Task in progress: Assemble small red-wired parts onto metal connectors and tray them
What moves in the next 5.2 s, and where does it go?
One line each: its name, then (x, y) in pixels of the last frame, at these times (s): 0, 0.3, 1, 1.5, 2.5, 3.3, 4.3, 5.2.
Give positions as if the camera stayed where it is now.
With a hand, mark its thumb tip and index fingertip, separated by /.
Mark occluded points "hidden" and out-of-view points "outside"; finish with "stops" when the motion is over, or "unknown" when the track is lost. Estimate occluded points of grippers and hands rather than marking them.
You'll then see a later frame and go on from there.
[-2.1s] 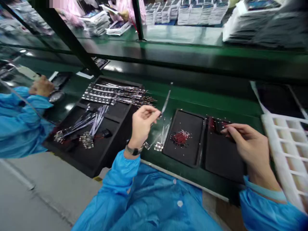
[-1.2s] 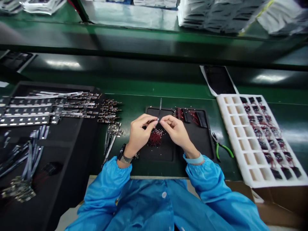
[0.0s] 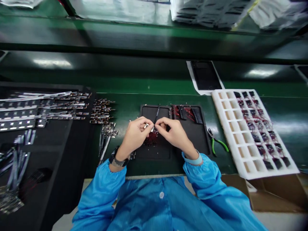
flex ribbon cable with small connector board: (157, 117) (158, 120) (159, 116) (160, 117) (162, 123) (144, 105) (163, 126) (158, 127)
left hand: (153, 125)/(153, 128) (155, 127)/(155, 129) (155, 125)/(153, 123) (156, 127)/(153, 125) (157, 131)/(154, 129) (137, 118)/(133, 116) (164, 134)/(163, 136) (158, 129)/(159, 131)
right hand: (156, 126)/(156, 128) (159, 129)/(159, 131) (158, 129)/(158, 130) (158, 129)/(158, 132) (157, 134)/(158, 135) (171, 138)/(169, 133) (161, 130)/(162, 131) (158, 126)/(156, 127)

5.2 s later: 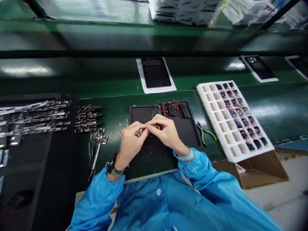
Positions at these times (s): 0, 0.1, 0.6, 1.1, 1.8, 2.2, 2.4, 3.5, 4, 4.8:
flex ribbon cable with small connector board: (147, 126) (150, 123) (145, 135) (139, 150) (142, 141) (140, 142) (139, 143) (137, 146) (137, 147) (134, 64)
right hand: (147, 126)/(146, 126) (148, 125)/(146, 126) (160, 122)/(158, 122) (165, 125)/(164, 124) (148, 140)/(151, 140) (148, 140)/(152, 141) (147, 140)/(151, 140) (147, 141)/(149, 141) (146, 143)/(148, 142) (177, 105)/(175, 108)

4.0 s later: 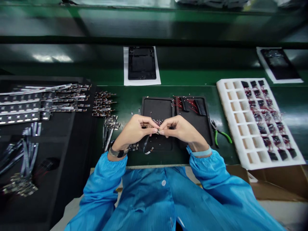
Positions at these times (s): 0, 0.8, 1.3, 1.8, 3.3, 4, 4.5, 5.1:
flex ribbon cable with small connector board: (149, 137) (153, 52) (133, 60) (107, 60) stops
flex ribbon cable with small connector board: hidden (135, 133) (135, 133) (135, 133) (150, 111) (153, 112) (157, 104) (161, 111)
left hand: (158, 130)/(158, 130) (149, 57)/(148, 53) (135, 69)/(133, 65) (112, 119)/(111, 112) (151, 123)/(154, 124) (158, 122)/(159, 124) (157, 118)/(154, 113) (160, 119)/(156, 118)
right hand: (158, 135)/(159, 134) (194, 100)/(190, 103) (185, 110)/(188, 105) (183, 110)/(187, 108) (166, 118)/(164, 118) (161, 122)/(159, 121) stops

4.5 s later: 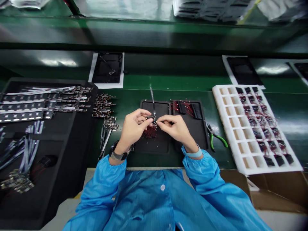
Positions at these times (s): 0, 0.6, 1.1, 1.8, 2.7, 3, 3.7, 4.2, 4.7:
flex ribbon cable with small connector board: (154, 107) (157, 113) (157, 113) (158, 113) (160, 116) (160, 117) (160, 118) (145, 96) (143, 106)
left hand: (153, 120)/(150, 115) (156, 121)/(153, 120) (156, 121)/(154, 121) (156, 122)/(155, 121) (158, 123)/(155, 123) (158, 125)/(155, 125) (157, 126)/(154, 125) (140, 115)/(138, 113) (137, 112)/(136, 109)
right hand: (157, 123)/(157, 125) (158, 124)/(157, 125) (159, 123)/(158, 125) (159, 124)/(158, 126) (157, 126)/(157, 127) (157, 128)/(157, 129) (156, 129)/(157, 130) (154, 133)/(151, 133) (148, 138)/(148, 141)

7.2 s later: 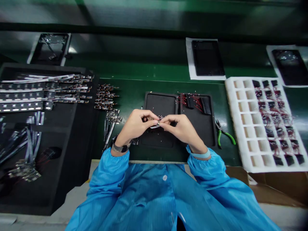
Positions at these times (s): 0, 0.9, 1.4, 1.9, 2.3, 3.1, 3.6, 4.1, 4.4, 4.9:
flex ribbon cable with small connector board: (156, 125) (158, 126) (196, 63) (189, 65) stops
flex ribbon cable with small connector board: (139, 131) (139, 131) (139, 131) (139, 131) (139, 131) (138, 130) (122, 113) (166, 105) (164, 104) (164, 108)
left hand: (158, 122)/(158, 122) (161, 124)/(160, 123) (205, 64)/(215, 60) unknown
right hand: (160, 124)/(159, 126) (166, 123)/(165, 122) (196, 108)/(198, 104) (190, 108)/(192, 106) (194, 106)/(192, 105) (186, 105)/(185, 107) (167, 115)/(165, 116) (168, 115)/(166, 116) (167, 115)/(165, 116) (167, 117)/(165, 118)

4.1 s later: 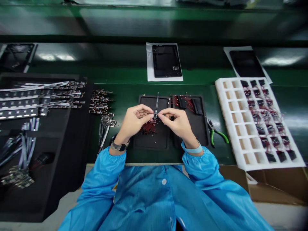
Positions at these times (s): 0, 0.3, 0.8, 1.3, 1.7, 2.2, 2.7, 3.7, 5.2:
flex ribbon cable with small connector board: (157, 107) (156, 106) (156, 109) (157, 112) (158, 113) (158, 114) (132, 93) (129, 99) (142, 110)
left hand: (155, 116)/(153, 113) (153, 115)/(151, 113) (155, 117)/(153, 114) (155, 121)/(153, 120) (156, 124)/(153, 122) (158, 125)/(153, 122) (133, 109)/(127, 105) (122, 103)/(121, 101) (136, 109)/(135, 104)
right hand: (159, 116)/(157, 117) (158, 116)/(157, 117) (158, 118)/(157, 119) (157, 122)/(157, 124) (155, 125)/(157, 127) (155, 126)/(157, 127) (150, 125)/(150, 125) (144, 111)/(146, 113) (151, 117)/(153, 118)

